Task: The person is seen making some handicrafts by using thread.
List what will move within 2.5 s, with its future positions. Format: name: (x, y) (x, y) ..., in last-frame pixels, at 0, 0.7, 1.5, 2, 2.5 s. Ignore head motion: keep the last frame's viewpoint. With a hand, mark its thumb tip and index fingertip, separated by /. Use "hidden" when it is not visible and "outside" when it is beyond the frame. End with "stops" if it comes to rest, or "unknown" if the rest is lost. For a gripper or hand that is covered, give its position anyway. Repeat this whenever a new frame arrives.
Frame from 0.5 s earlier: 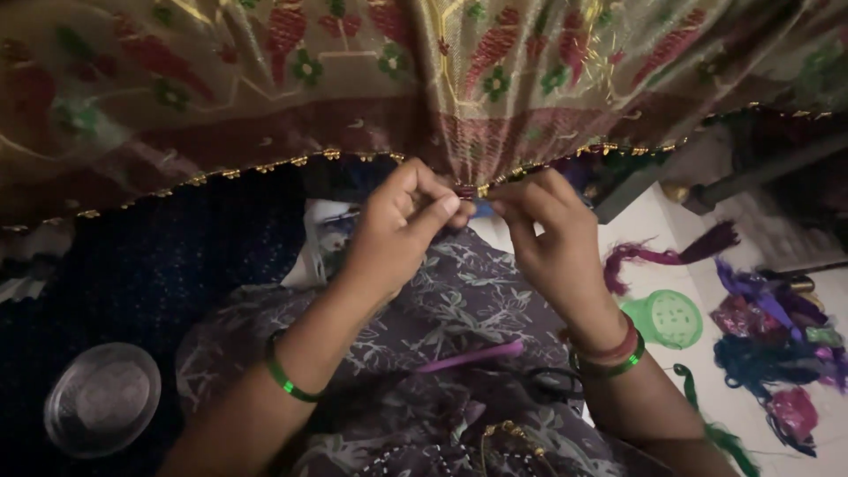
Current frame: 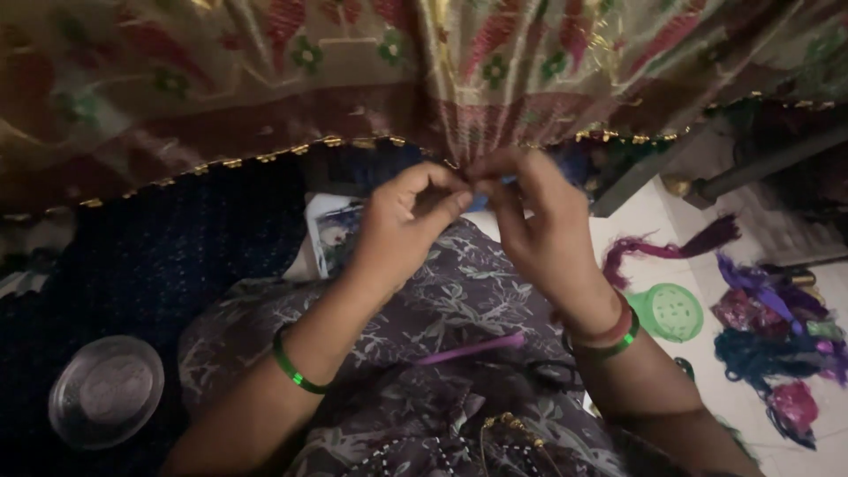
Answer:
gold and maroon patterned saree: (464, 80) (465, 83) (484, 83) (439, 138) (439, 138)
black-handled scissors: (541, 374) (541, 374) (541, 374) (541, 374) (552, 416)
left hand: (467, 199)/(466, 196) (471, 196)/(460, 191) (459, 186)/(451, 184) (450, 203)/(446, 202) (426, 173)/(420, 174)
right hand: (484, 182)/(485, 167) (494, 197)/(488, 187) (511, 196)/(522, 195) (500, 288)/(496, 280) (585, 449)/(577, 436)

